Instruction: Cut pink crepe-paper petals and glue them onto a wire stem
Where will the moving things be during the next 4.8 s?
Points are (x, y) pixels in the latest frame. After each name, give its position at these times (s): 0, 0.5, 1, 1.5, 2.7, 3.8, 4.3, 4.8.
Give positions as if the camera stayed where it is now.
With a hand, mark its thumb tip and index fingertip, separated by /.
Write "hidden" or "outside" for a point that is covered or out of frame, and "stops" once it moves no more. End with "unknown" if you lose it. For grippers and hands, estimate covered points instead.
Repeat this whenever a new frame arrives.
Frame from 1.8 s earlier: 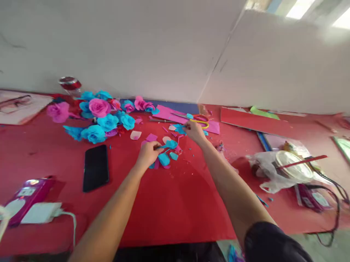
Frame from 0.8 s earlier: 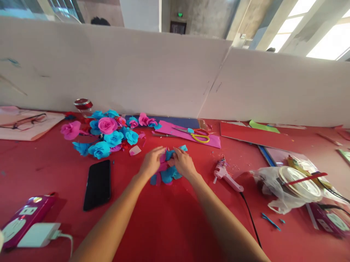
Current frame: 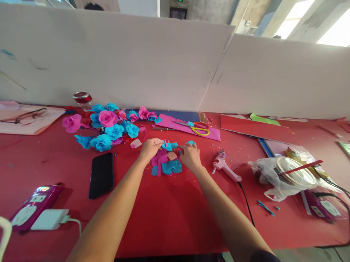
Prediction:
pile of blue and pink paper scraps: (167, 160) (167, 160) (167, 160) (165, 163) (165, 158) (206, 132) (221, 123) (221, 123)
pale pink petal template: (172, 155) (172, 151) (130, 144) (128, 148) stops
left hand: (162, 144)/(163, 143) (167, 149)/(165, 149) (131, 143)/(132, 137) (152, 151)/(155, 147) (153, 161)/(153, 156) (158, 156)/(159, 154) (157, 154)/(157, 152) (136, 152)/(133, 148)
right hand: (180, 150)/(177, 147) (177, 149)/(176, 146) (175, 140)/(178, 135) (167, 167)/(170, 146) (160, 156)/(163, 160) unknown

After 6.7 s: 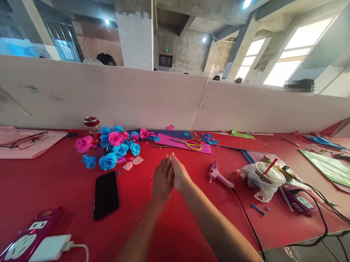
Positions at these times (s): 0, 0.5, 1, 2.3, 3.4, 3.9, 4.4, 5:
pink crepe-paper strip: (181, 143) (181, 143) (181, 143) (182, 143) (176, 150) (173, 150) stops
left hand: (173, 167)/(172, 157) (158, 167)/(161, 170) (149, 162)/(147, 160) (158, 168)/(160, 161) (157, 168)/(157, 162) (159, 168)/(162, 162) stops

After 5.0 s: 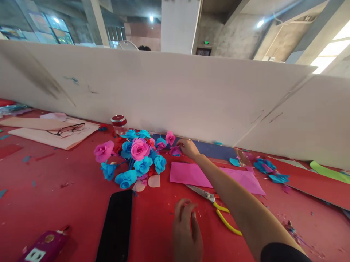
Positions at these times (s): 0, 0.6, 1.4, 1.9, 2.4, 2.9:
small pink flower with blue center: (176, 151) (174, 159) stops
left hand: (190, 212)/(196, 207) (196, 210)/(195, 198) (180, 200)/(179, 194) (205, 218)/(203, 210) (205, 225)/(203, 199) (194, 207)/(189, 198)
right hand: (182, 146)/(176, 145) (196, 147)/(194, 146) (311, 204)/(287, 200) (247, 223)/(234, 221) (208, 224)/(196, 222) (288, 155)/(286, 152)

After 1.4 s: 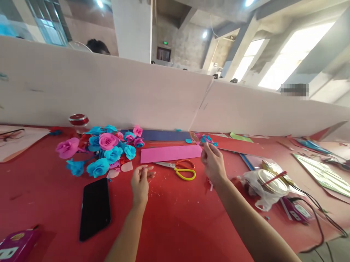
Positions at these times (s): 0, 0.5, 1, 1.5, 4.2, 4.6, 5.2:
left hand: (147, 167)/(147, 166) (164, 173)/(164, 171) (163, 174)/(163, 163) (157, 170)/(155, 167) (158, 174)/(162, 171) (157, 174)/(161, 171) (157, 174)/(159, 177)
right hand: (204, 143)/(199, 146) (183, 163)/(178, 166) (166, 174)/(159, 176) (210, 128)/(210, 127) unknown

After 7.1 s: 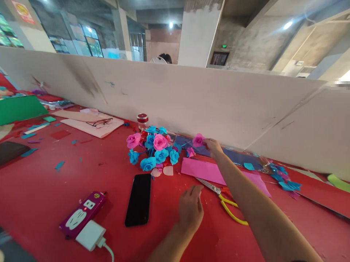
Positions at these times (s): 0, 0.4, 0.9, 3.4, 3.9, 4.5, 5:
pink paper rose: hidden (208, 138) (206, 150) (212, 152) stops
small blue and pink paper flower: hidden hidden hidden (148, 150) (140, 152) stops

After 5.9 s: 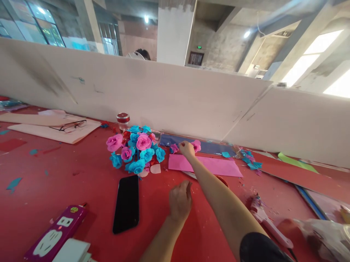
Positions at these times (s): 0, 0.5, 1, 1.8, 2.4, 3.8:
small pink flower with blue center: (174, 148) (177, 143) (177, 138) (173, 140) stops
right hand: (178, 145)/(180, 144) (181, 139)/(180, 138) (179, 133)/(180, 132) (184, 208)/(178, 193) (220, 211)/(206, 198) unknown

